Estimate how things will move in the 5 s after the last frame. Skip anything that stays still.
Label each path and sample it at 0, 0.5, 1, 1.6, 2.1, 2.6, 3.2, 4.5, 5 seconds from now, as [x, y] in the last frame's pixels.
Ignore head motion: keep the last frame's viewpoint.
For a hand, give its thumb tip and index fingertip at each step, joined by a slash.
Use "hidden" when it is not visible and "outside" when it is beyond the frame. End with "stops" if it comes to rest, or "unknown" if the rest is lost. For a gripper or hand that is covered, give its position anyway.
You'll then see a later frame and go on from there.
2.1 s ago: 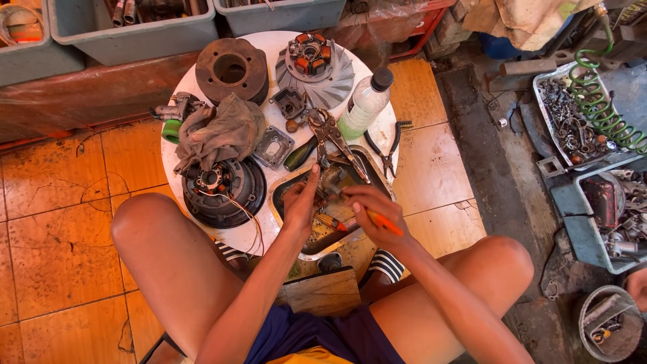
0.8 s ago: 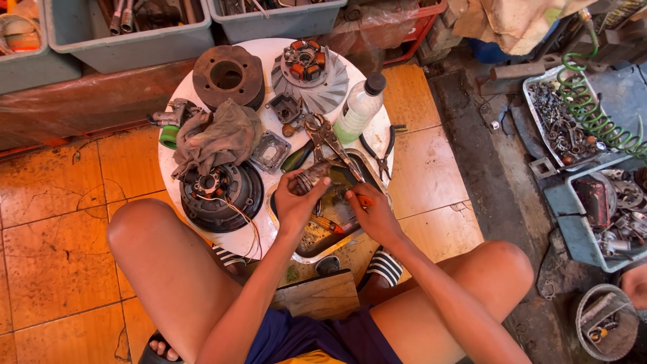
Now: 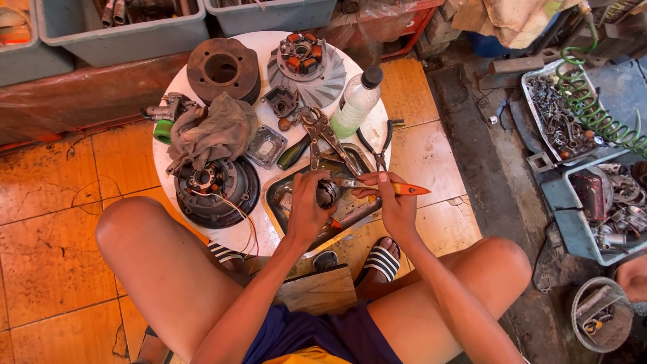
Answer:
metal engine piston: [326, 192] [328, 198] [312, 185] [319, 182] [318, 177] [318, 179] [321, 172] [324, 186] [319, 177]
orange-handled paintbrush: [382, 187] [380, 181] [360, 190] [360, 207] [360, 209] [365, 200] [354, 204] [377, 198] [380, 178]
left hand: [338, 201]/[327, 177] [339, 208]/[332, 179] [331, 185]/[309, 173] [307, 164]/[316, 182] [304, 164]/[315, 183] [307, 166]/[322, 181] [315, 170]/[321, 182] stops
right hand: [384, 174]/[367, 187] [383, 168]/[369, 179] [351, 187]/[352, 189] [349, 201]/[341, 199] [347, 199]/[338, 201] [356, 190]/[345, 193] [348, 192]/[345, 195] [367, 186]/[352, 193] [381, 167]/[367, 175]

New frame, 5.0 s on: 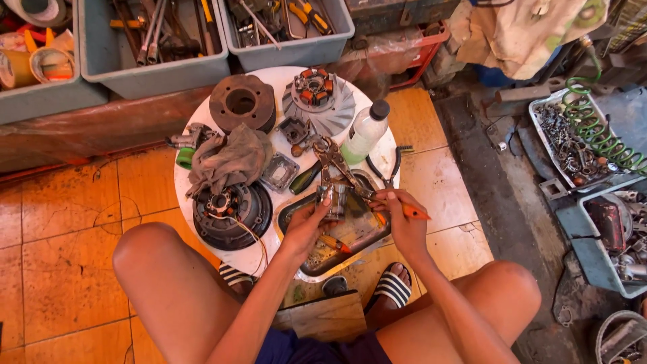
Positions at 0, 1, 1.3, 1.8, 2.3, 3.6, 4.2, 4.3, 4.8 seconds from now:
orange-handled paintbrush: [390, 203] [383, 222] [388, 216] [384, 217] [388, 207] [382, 226] [384, 222] [384, 220] [387, 216]
left hand: [331, 198]/[335, 208] [331, 199]/[332, 208] [334, 200]/[337, 211] [331, 200]/[335, 214] [332, 212]/[327, 203] [319, 192]/[337, 210] [316, 190]/[340, 207] stops
right hand: [392, 192]/[377, 200] [378, 211]/[363, 218] [382, 205]/[367, 210] [378, 205]/[362, 209] [385, 194]/[370, 204] [377, 213]/[359, 220] [377, 209]/[360, 217] [379, 206]/[363, 217] [385, 203]/[368, 214]

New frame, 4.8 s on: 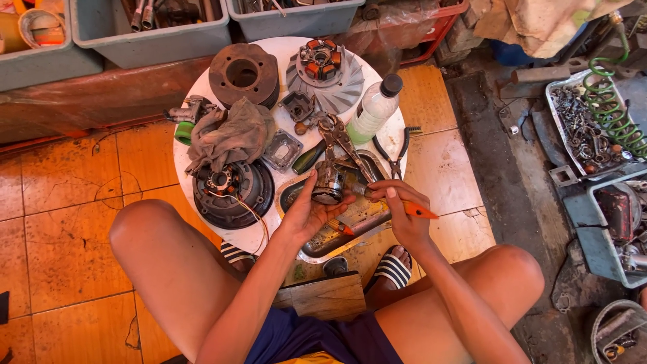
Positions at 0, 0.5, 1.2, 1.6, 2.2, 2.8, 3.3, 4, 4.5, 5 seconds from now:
orange-handled paintbrush: [392, 200] [392, 201] [400, 187] [375, 195] [382, 212] [362, 219] [361, 221] [360, 229] [388, 211] [368, 210]
left hand: [315, 169]/[342, 186] [322, 172]/[345, 190] [319, 170]/[336, 180] [330, 182]/[330, 174] [315, 171]/[328, 175] [312, 169]/[330, 178] [314, 170]/[330, 180] [307, 166]/[328, 180] [303, 166]/[328, 178] [313, 170]/[325, 181]
right hand: [390, 187]/[372, 198] [389, 187]/[372, 199] [403, 173]/[384, 183] [364, 188]/[362, 191] [377, 199]/[364, 192] [351, 215]/[343, 204] [349, 217]/[342, 205] [349, 225]/[339, 214] [382, 197]/[368, 193] [357, 200]/[355, 199]

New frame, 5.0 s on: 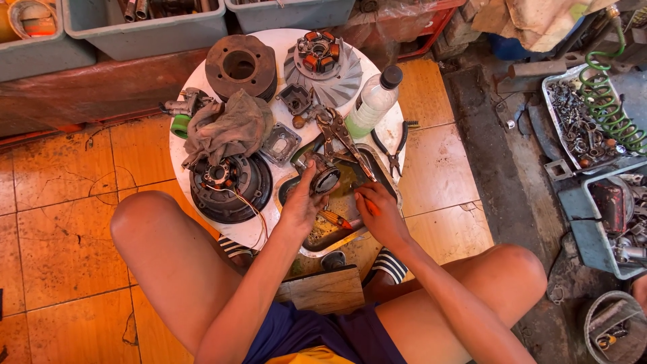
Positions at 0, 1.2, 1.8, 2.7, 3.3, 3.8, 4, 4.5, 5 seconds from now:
metal engine piston: [322, 177] [328, 181] [327, 180] [322, 178] [322, 179] [324, 179] [325, 181] [335, 186] [340, 190]
orange-handled paintbrush: [367, 203] [351, 222] [364, 217] [384, 199] [388, 193] [391, 193] [389, 194] [391, 192] [390, 200]
left hand: [312, 163]/[323, 174] [314, 166]/[323, 183] [310, 164]/[324, 181] [307, 162]/[323, 178] [321, 169]/[324, 178] [329, 183]/[319, 178] [334, 183]/[321, 180] [332, 181]/[332, 188] [341, 180]/[338, 186]
right hand: [356, 193]/[354, 192] [342, 219]/[333, 209] [355, 210]/[345, 202] [380, 187]/[367, 182] [395, 183]/[374, 184] [394, 180]/[369, 185] [390, 181]/[367, 186] [392, 181]/[370, 185] [389, 186]/[365, 187]

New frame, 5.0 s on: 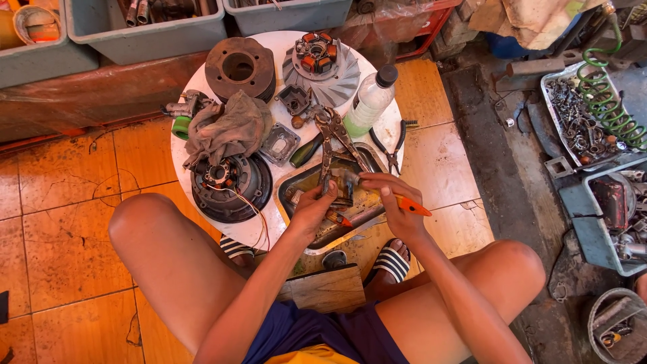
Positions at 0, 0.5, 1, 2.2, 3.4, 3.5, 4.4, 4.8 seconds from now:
metal engine piston: [339, 188] [334, 193] [317, 199] [303, 200] [314, 201] [314, 201] [321, 202] [322, 203]
orange-handled paintbrush: [387, 195] [380, 191] [365, 190] [355, 204] [366, 198] [367, 200] [364, 200] [364, 215]
left hand: [339, 177]/[337, 184] [346, 191]/[322, 186] [338, 204]/[308, 188] [323, 204]/[296, 181] [330, 211]/[313, 181] [330, 211]/[313, 181] [342, 217]/[322, 184] [342, 218]/[322, 187]
right hand: [385, 182]/[362, 184] [383, 180]/[359, 185] [355, 174]/[356, 192] [347, 195]/[347, 194] [376, 184]/[358, 194] [371, 186]/[357, 197] [357, 187]/[356, 190] [367, 199]/[352, 211]

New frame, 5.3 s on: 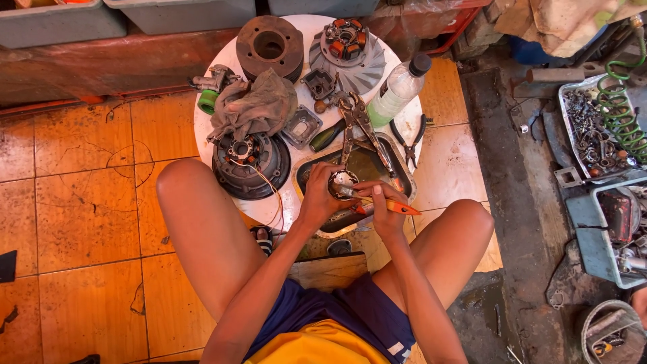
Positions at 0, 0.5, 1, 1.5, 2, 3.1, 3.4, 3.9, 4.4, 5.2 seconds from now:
metal engine piston: [343, 185] [342, 182] [340, 180] [329, 170] [315, 164] [268, 157] [272, 161] [297, 169] [317, 166] [360, 159]
orange-handled paintbrush: [376, 200] [389, 195] [387, 187] [371, 194] [360, 199] stops
dirty grey-brown rag: [255, 106] [255, 106] [255, 106] [255, 106] [255, 106] [265, 103] [282, 108] [323, 89] [316, 181] [367, 137]
left hand: [359, 199]/[344, 168] [359, 199]/[345, 165] [360, 196]/[338, 162] [348, 176]/[326, 157] [319, 158]/[312, 160] [267, 150]/[258, 147] [267, 155]/[263, 151] [293, 160]/[293, 155] [320, 187]/[303, 160] [395, 171]/[382, 126]
right hand: [375, 184]/[359, 197] [395, 180]/[374, 194] [379, 173]/[376, 174] [375, 200]/[364, 185] [364, 174]/[352, 166] [314, 74]/[302, 80] [341, 79]/[321, 83] [398, 53]/[367, 46] [364, 185]/[353, 188] [372, 168]/[418, 131]

